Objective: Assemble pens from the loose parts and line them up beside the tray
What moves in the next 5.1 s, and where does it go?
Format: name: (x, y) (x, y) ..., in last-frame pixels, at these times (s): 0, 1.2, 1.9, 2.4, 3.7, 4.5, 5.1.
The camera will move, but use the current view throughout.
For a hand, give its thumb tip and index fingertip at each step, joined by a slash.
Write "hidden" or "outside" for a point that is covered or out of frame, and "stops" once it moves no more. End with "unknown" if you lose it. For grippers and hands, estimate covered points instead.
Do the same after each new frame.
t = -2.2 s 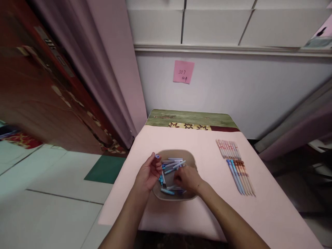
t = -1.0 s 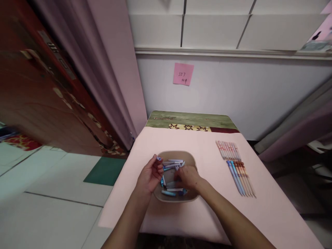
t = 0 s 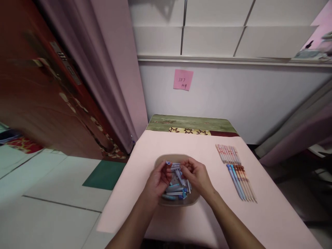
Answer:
blue pen grip tip: (168, 163) (165, 164) (157, 160) (157, 160) (157, 161) (162, 162) (165, 164)
left hand: (166, 161)/(168, 163) (163, 161)/(165, 164) (155, 161)/(157, 159) (155, 160)/(157, 159) (155, 160)/(157, 159) (161, 162)/(162, 162) (164, 164)/(166, 163)
right hand: (181, 167)/(181, 168) (178, 162)/(178, 165) (177, 175)/(177, 178) (178, 182)/(175, 178) (187, 164)/(184, 166) (185, 175)/(183, 173) (183, 176)/(180, 176)

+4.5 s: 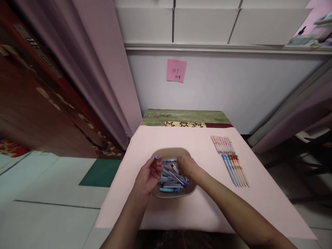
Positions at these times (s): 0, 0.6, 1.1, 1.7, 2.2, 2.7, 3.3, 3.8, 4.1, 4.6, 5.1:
blue pen grip tip: (157, 157) (160, 159) (159, 158) (155, 159) (169, 164) (161, 161) (164, 164) (168, 166) (170, 168) (166, 165) (160, 162)
left hand: (156, 157)/(157, 156) (159, 159)/(161, 157) (158, 158)/(159, 158) (153, 158)/(155, 158) (166, 161)/(169, 161) (159, 161)/(160, 158) (163, 163)/(165, 162) (168, 163)/(168, 165) (170, 165)/(169, 166) (163, 163)/(165, 163) (159, 161)/(161, 161)
right hand: (181, 167)/(179, 166) (179, 169)/(176, 169) (181, 163)/(179, 164) (177, 162)/(177, 161) (176, 167)/(177, 172) (193, 162)/(193, 167) (178, 170)/(180, 175) (172, 170)/(173, 174) (173, 170)/(176, 174) (187, 160)/(189, 168) (193, 165)/(193, 165)

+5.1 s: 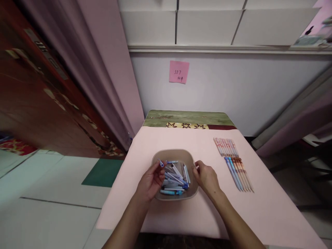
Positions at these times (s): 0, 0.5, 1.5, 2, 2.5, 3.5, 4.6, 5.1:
blue pen grip tip: (161, 164) (157, 153) (147, 149) (147, 152) (148, 153) (153, 153) (161, 157) (167, 162)
beige plastic tray: (174, 174) (169, 166) stops
left hand: (160, 163)/(162, 163) (156, 152)/(157, 152) (145, 148)/(148, 147) (146, 150)/(148, 150) (147, 151)/(149, 151) (151, 152)/(153, 152) (161, 158)/(163, 157) (169, 162)/(170, 159)
right hand: (195, 168)/(195, 167) (189, 159)/(189, 160) (169, 159)/(168, 161) (167, 160)/(170, 160) (175, 153)/(175, 154) (177, 168)/(176, 166) (176, 166)/(177, 168) (178, 161)/(182, 170)

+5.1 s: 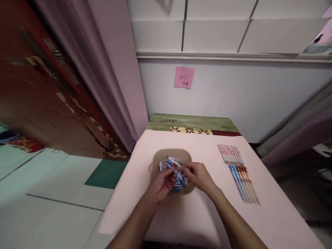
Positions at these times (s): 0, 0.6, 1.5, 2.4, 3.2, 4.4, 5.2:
blue pen grip tip: (171, 168) (150, 160) (156, 161) (166, 165) (170, 168) (153, 164) (162, 165)
white pen refill: (175, 163) (156, 161) (161, 162) hidden hidden (159, 166) (168, 166)
left hand: (174, 169)/(175, 165) (154, 159)/(153, 161) (160, 161)/(158, 162) (171, 166)/(170, 167) (173, 169)/(175, 169) (158, 163)/(158, 163) (167, 166)/(167, 163)
right hand: (183, 168)/(187, 177) (178, 160)/(177, 164) (185, 163)/(185, 161) (194, 156)/(190, 161) (184, 163)/(183, 163) (168, 169)/(171, 165) (175, 172)/(176, 175)

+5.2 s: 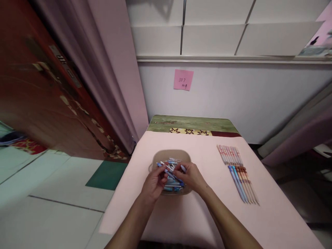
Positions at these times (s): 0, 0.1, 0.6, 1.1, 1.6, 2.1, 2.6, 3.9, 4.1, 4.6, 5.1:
blue pen grip tip: (161, 165) (158, 165) (154, 162) (153, 161) (154, 161) (164, 164) (161, 164) (166, 165) (166, 164) (165, 165) (162, 164)
pale blue pen barrel: (183, 168) (184, 166) (187, 166) (182, 170) (181, 169) (181, 171) (185, 174) (181, 173) (181, 172) (179, 172) (177, 173)
left hand: (166, 166)/(166, 164) (164, 166)/(164, 164) (160, 162)/(160, 161) (160, 161)/(159, 161) (160, 162)/(160, 160) (169, 165)/(170, 163) (166, 163)/(168, 161) (174, 165)/(172, 167) (173, 165)/(171, 166) stops
right hand: (173, 172)/(175, 175) (175, 167)/(176, 171) (195, 162)/(190, 167) (185, 169)/(186, 171) (186, 169)/(187, 170) (181, 172)/(181, 170) (183, 175)/(182, 171) (183, 175)/(184, 173) (182, 174)/(183, 173) (183, 173)/(182, 173) (182, 177)/(182, 179)

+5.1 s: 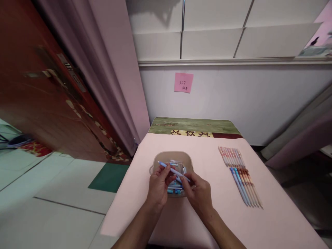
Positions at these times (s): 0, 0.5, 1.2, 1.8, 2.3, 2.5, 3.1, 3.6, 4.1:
blue pen grip tip: (163, 165) (164, 164) (167, 163) (167, 161) (163, 166) (163, 168) (172, 177) (183, 178) (199, 166)
pale blue pen barrel: (178, 174) (177, 174) (178, 174) (178, 174) (178, 181) (177, 184) (183, 194) (190, 196) (203, 181)
left hand: (171, 166)/(170, 166) (170, 166)/(170, 166) (175, 167)/(178, 168) (176, 166)/(176, 170) (172, 169)/(173, 173) (173, 172)/(172, 177) (179, 184)/(179, 184) (192, 187)/(188, 189) (159, 171)/(156, 168)
right hand: (183, 178)/(182, 180) (182, 180)/(180, 177) (182, 175)/(179, 183) (180, 180)/(177, 173) (191, 177)/(182, 181) (185, 187)/(182, 186) (185, 203)/(186, 196) (192, 206)/(192, 204) (206, 191)/(205, 192)

